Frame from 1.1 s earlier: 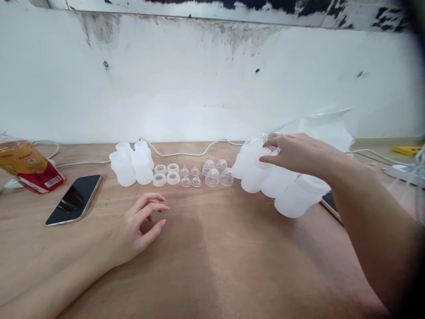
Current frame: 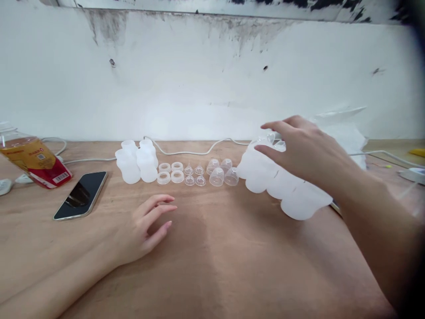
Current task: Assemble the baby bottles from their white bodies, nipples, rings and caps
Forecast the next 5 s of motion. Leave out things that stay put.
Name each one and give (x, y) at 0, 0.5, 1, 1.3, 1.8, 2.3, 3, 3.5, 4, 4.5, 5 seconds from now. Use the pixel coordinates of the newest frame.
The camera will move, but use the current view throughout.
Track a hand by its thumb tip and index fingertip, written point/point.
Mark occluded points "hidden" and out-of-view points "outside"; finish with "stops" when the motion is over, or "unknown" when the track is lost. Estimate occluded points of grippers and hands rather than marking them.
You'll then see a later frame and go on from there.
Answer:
white screw ring: (177, 177) (177, 177) (177, 177) (177, 177) (174, 185) (172, 203) (172, 194) (176, 196) (174, 197) (176, 199) (180, 202)
clear silicone nipple: (201, 180) (201, 180) (201, 180) (201, 180) (201, 180) (193, 202) (190, 189) (188, 186) (175, 193) (176, 198) (180, 201)
left hand: (166, 221)/(178, 210) (167, 243)/(183, 213) (167, 244)/(183, 213) (172, 217)/(180, 198) (176, 199)/(180, 190) (176, 206)/(177, 192) (175, 200)/(168, 190) (177, 205)/(174, 189) (178, 207)/(175, 191) (179, 210)/(174, 194) (179, 201)/(179, 203)
right hand: (256, 149)/(258, 133) (188, 250)/(177, 220) (187, 249)/(176, 220) (193, 207)/(189, 191) (205, 179)/(205, 180) (193, 205)/(194, 202) (194, 194)/(190, 182) (192, 192)/(183, 183) (185, 204)/(162, 197) (180, 194)/(175, 188) (183, 202)/(183, 200)

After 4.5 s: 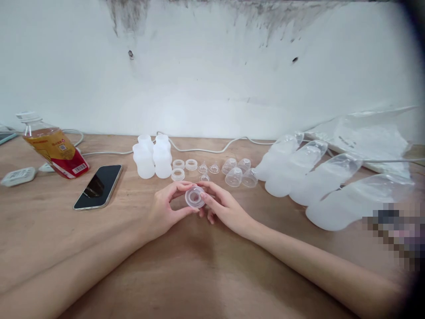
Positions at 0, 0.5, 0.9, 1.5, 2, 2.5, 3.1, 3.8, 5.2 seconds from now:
white screw ring: (195, 198) (199, 202) (198, 205) (198, 211) (202, 205) (204, 207) (200, 205) (200, 210) (201, 203)
clear silicone nipple: (195, 197) (199, 201) (198, 205) (198, 204) (201, 200) (204, 203) (200, 198) (199, 203) (209, 198)
left hand: (198, 210)/(193, 192) (199, 200)/(198, 202) (198, 209)/(195, 205) (189, 209)/(189, 213) (200, 207)/(197, 208) (202, 205)/(197, 210) (197, 207)/(192, 206) (193, 208)/(192, 211) (164, 160)/(154, 136)
right hand: (201, 194)/(193, 186) (203, 201)/(202, 199) (204, 206)/(201, 204) (207, 211)/(205, 210) (205, 208)/(201, 199) (206, 203)/(202, 203) (204, 210)/(197, 202) (208, 213)/(198, 206) (200, 217)/(201, 196)

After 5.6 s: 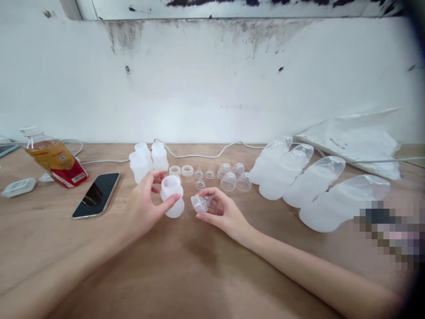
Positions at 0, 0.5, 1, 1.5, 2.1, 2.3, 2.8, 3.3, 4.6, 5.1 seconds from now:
white screw ring: (199, 203) (207, 194) (206, 195) (204, 204) (205, 207) (206, 207) (207, 205) (208, 205) (207, 205) (207, 208)
clear silicone nipple: (207, 200) (212, 193) (214, 193) (213, 204) (214, 207) (215, 207) (217, 205) (217, 205) (217, 205) (217, 209)
white bottle body: (173, 197) (160, 186) (176, 203) (177, 210) (178, 208) (179, 208) (180, 207) (181, 204) (180, 208) (180, 211)
left hand: (176, 194)/(166, 173) (170, 196)/(165, 181) (176, 210)/(176, 198) (180, 216)/(180, 207) (173, 216)/(182, 203) (172, 216)/(180, 196) (173, 217)/(176, 196) (173, 214)/(177, 196) (175, 221)/(181, 199) (178, 221)/(182, 201)
right hand: (199, 216)/(203, 199) (211, 196)/(211, 187) (209, 205)/(208, 181) (204, 217)/(200, 194) (202, 215)/(201, 199) (203, 214)/(202, 198) (205, 214)/(205, 196) (204, 217)/(205, 197) (206, 218)/(204, 197) (205, 219)/(203, 200)

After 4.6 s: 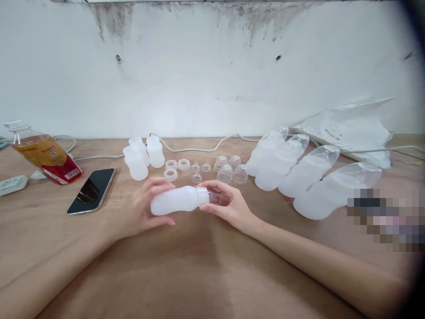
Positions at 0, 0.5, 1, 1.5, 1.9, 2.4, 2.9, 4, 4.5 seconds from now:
white screw ring: (203, 197) (203, 200) (199, 204) (198, 204) (190, 186) (189, 184) (181, 176) (191, 190) (193, 200)
clear silicone nipple: (212, 197) (213, 200) (209, 203) (208, 202) (200, 181) (199, 178) (190, 168) (202, 185) (203, 198)
white bottle body: (175, 200) (176, 203) (173, 206) (176, 208) (166, 197) (165, 195) (162, 192) (169, 202) (170, 210)
clear dome cap: (240, 175) (240, 175) (240, 175) (240, 175) (240, 175) (237, 173) (212, 162) (204, 183) (205, 197)
left hand: (171, 214)/(176, 192) (174, 213)/(178, 194) (175, 216)/(178, 190) (176, 218)/(181, 196) (172, 204)/(171, 188) (171, 204)/(169, 189) (166, 198)/(165, 190) (172, 210)/(173, 191) (173, 219)/(177, 197)
right hand: (202, 209)/(200, 189) (201, 211)/(199, 192) (198, 215)/(196, 193) (200, 213)/(195, 192) (238, 170)/(241, 158) (242, 172)/(237, 169) (226, 165)/(218, 161) (213, 192)/(206, 174) (211, 204)/(201, 185)

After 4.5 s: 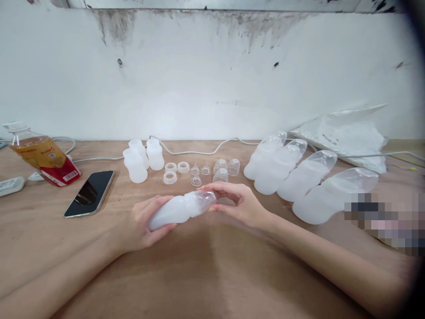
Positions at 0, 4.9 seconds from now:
white screw ring: (193, 204) (301, 178)
white bottle body: (169, 214) (284, 194)
clear dome cap: (205, 200) (310, 169)
left hand: (172, 223)/(176, 200) (163, 262)/(179, 223)
right hand: (210, 208)/(200, 188) (280, 253)/(283, 208)

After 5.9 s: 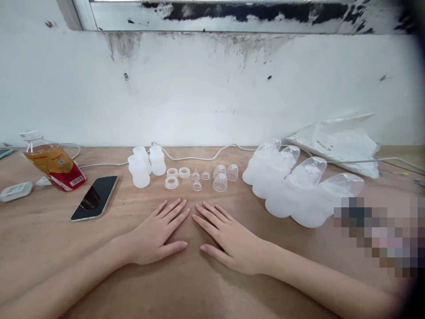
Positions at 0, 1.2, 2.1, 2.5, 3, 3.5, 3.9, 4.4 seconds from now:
white screw ring: (171, 183) (179, 192) (182, 196) (183, 196) (185, 205) (186, 203) (185, 207) (185, 211)
clear silicone nipple: (197, 185) (193, 186) (185, 191) (183, 195) (185, 202) (186, 202) (185, 201) (184, 205)
left hand: (186, 248)/(193, 211) (181, 198)/(180, 185) (182, 204)/(181, 188) (183, 205)/(182, 187) (185, 197)/(183, 198) (182, 203)/(181, 201) (179, 209)/(179, 208) (180, 208)/(180, 211)
right hand: (203, 251)/(192, 219) (195, 188)/(192, 181) (197, 195)/(180, 190) (188, 193)/(183, 182) (186, 198)/(182, 199) (191, 205)/(181, 198) (194, 210)/(187, 206) (196, 211)/(187, 209)

